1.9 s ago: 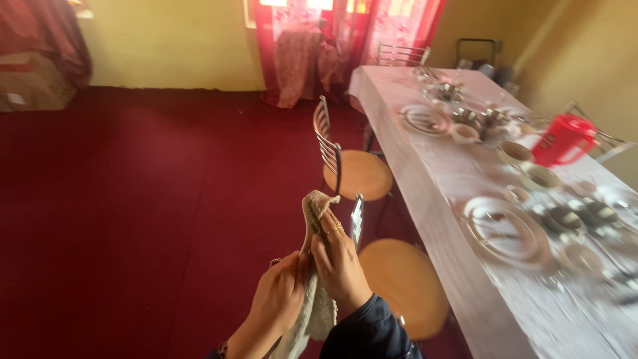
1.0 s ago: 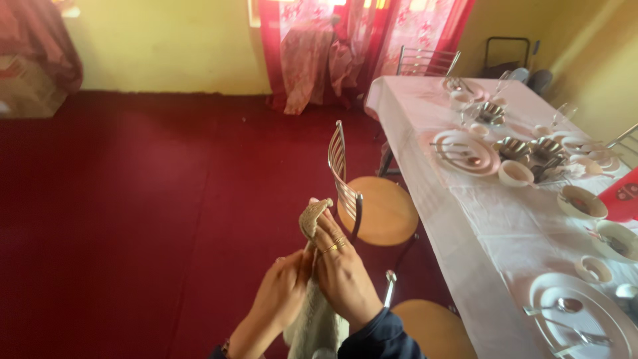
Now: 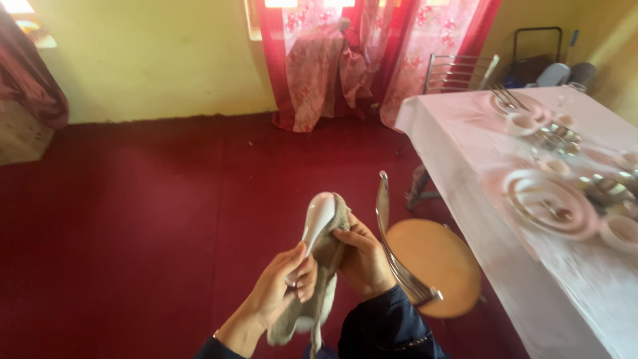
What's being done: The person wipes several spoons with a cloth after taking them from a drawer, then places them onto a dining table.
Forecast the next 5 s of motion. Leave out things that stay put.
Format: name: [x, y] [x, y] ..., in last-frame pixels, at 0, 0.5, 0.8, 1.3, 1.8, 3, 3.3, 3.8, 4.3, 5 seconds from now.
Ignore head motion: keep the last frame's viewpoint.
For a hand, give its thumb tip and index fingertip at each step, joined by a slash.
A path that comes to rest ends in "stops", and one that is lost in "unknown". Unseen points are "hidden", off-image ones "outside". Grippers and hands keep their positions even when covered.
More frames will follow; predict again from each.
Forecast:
beige wiping cloth: [321, 274] [317, 183] [314, 127] [309, 97] [353, 71] [419, 79] [424, 74] [430, 79] [462, 105] [475, 95]
white soup spoon: [314, 224] [312, 127] [308, 91] [313, 31] [365, 22] [439, 11] [439, 22] [457, 29] [497, 52] [518, 55]
left hand: [298, 242]/[295, 273] [304, 164]/[305, 185] [300, 131]/[299, 151] [319, 82]/[320, 99] [354, 75]/[349, 84] [428, 68]/[426, 71] [426, 78]/[433, 75] [462, 80]/[449, 92] [502, 106]/[495, 114] [507, 103]/[496, 109]
right hand: [339, 230]/[328, 208] [326, 157]/[321, 145] [316, 123]/[305, 107] [317, 87]/[319, 75] [359, 67]/[362, 57] [434, 74]/[442, 69] [433, 73]/[441, 67] [450, 84]/[457, 79] [475, 101]/[484, 92] [485, 99]/[493, 91]

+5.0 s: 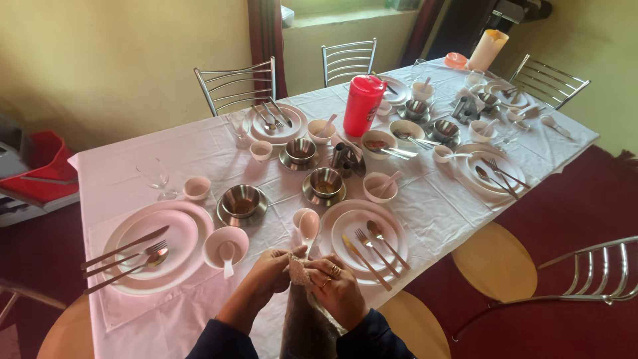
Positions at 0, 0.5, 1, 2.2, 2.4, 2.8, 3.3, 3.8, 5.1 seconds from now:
beige wiping cloth: [304, 304] [294, 299] [319, 281] [322, 288] [322, 294] [329, 306] outside outside outside
white soup spoon: [308, 234] [291, 211] [281, 198] [295, 222] [294, 220] [294, 220] [294, 220] hidden hidden
left hand: [300, 245]/[305, 263] [289, 229]/[294, 238] [280, 213]/[279, 220] [296, 227]/[293, 239] [283, 217]/[273, 215] [286, 193]/[289, 189] outside outside outside
right hand: [309, 283]/[304, 272] [298, 268]/[283, 251] [330, 245]/[334, 239] [330, 264]/[333, 256] [333, 266]/[338, 255] [344, 287]/[349, 276] outside outside outside

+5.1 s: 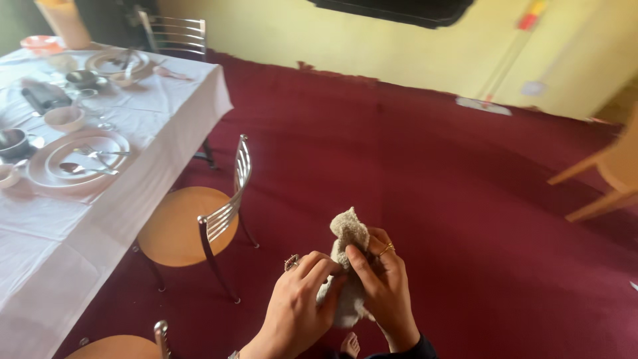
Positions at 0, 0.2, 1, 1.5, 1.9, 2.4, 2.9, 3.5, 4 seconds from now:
beige wiping cloth: [348, 267] [340, 212] [309, 107] [267, 66] [241, 41] [217, 26] [179, 44] [174, 77] [175, 76]
white soup spoon: [169, 73] [169, 73] [169, 73] [169, 73] [169, 73] [169, 73] [169, 73] [140, 59] [143, 43]
white soup spoon: hidden hidden [154, 77] [154, 77] [154, 77] [154, 77] [154, 77] [140, 74] [141, 65]
left hand: [336, 286]/[338, 270] [348, 227]/[346, 216] [303, 97]/[301, 99] [257, 51]/[259, 58] [220, 39]/[221, 44] [180, 65]/[178, 73] [160, 85]/[151, 92] [148, 79]/[143, 81] [150, 70]/[142, 72]
right hand: [352, 248]/[342, 247] [344, 190]/[337, 195] [316, 89]/[308, 93] [275, 58]/[268, 61] [244, 18]/[238, 21] [211, 10]/[205, 12] [173, 35]/[168, 38] [146, 69]/[152, 78] [141, 61]/[146, 73]

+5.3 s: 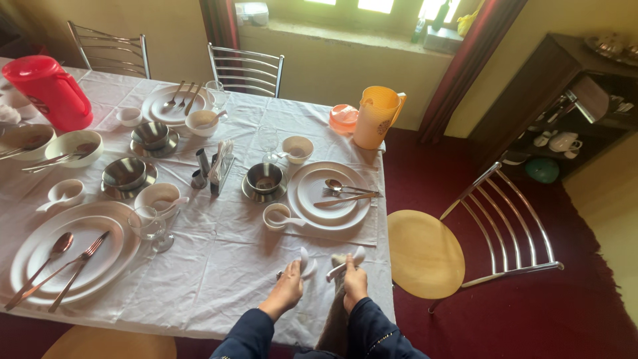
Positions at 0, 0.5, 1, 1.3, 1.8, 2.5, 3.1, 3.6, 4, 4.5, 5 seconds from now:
beige wiping cloth: [336, 321] [342, 321] [335, 346] outside outside hidden hidden hidden hidden hidden hidden
white soup spoon: [349, 261] [339, 271] [313, 293] [267, 338] outside hidden hidden hidden hidden hidden hidden
white soup spoon: [303, 262] [310, 268] [311, 273] [311, 273] [311, 273] [311, 273] hidden hidden hidden hidden hidden
left hand: [303, 276]/[302, 263] [311, 270]/[305, 268] [303, 285]/[315, 286] [270, 332]/[277, 324] outside outside unknown
right hand: [350, 255]/[336, 259] [335, 267]/[331, 276] [309, 293]/[305, 298] [270, 350]/[269, 348] outside unknown

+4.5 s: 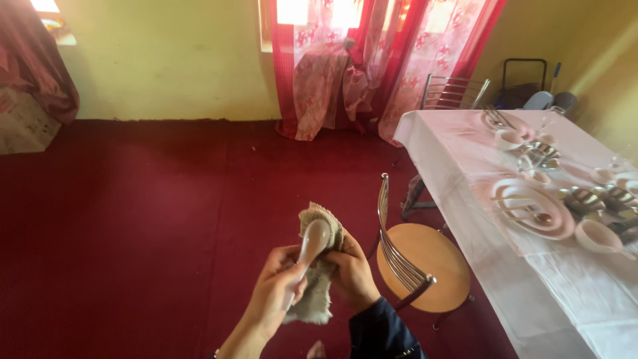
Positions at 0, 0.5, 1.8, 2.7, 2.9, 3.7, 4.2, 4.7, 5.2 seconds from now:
beige wiping cloth: [319, 274] [301, 205] [356, 97] [407, 76] [407, 80] [435, 78] [462, 89] [466, 94] [464, 99]
white soup spoon: [309, 251] [290, 162] [368, 86] [415, 78] [423, 79] [465, 82] [485, 98] [492, 104] [495, 96]
left hand: [302, 264]/[306, 251] [290, 176]/[285, 175] [359, 88]/[363, 86] [404, 79]/[410, 77] [412, 79]/[418, 79] [447, 77]/[456, 87] [468, 99]/[478, 101] [474, 104]/[484, 105] [475, 96]/[488, 97]
right hand: [327, 255]/[316, 225] [302, 186]/[295, 160] [369, 90]/[373, 79] [413, 81]/[423, 65] [416, 78]/[426, 69] [437, 80]/[449, 70] [463, 91]/[473, 83] [468, 96]/[480, 88] [464, 100]/[477, 97]

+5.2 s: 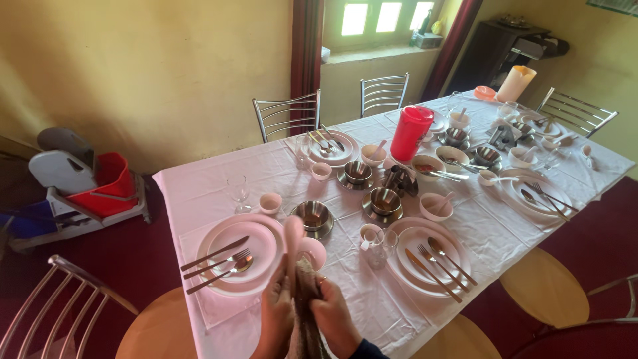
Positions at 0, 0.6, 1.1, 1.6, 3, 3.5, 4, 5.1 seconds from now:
beige wiping cloth: [304, 304] [310, 314] [311, 299] [326, 303] [337, 354] outside outside outside
white soup spoon: [293, 242] [291, 243] [279, 213] [269, 211] [265, 210] [265, 210] hidden hidden
left hand: [288, 281]/[289, 256] [292, 274]/[303, 276] [267, 225]/[273, 231] [265, 211]/[272, 219] [299, 273]/[314, 275] outside outside outside
right hand: [310, 305]/[296, 277] [315, 308]/[299, 286] [320, 309]/[304, 284] [322, 309]/[311, 287] outside/[333, 335] outside outside outside

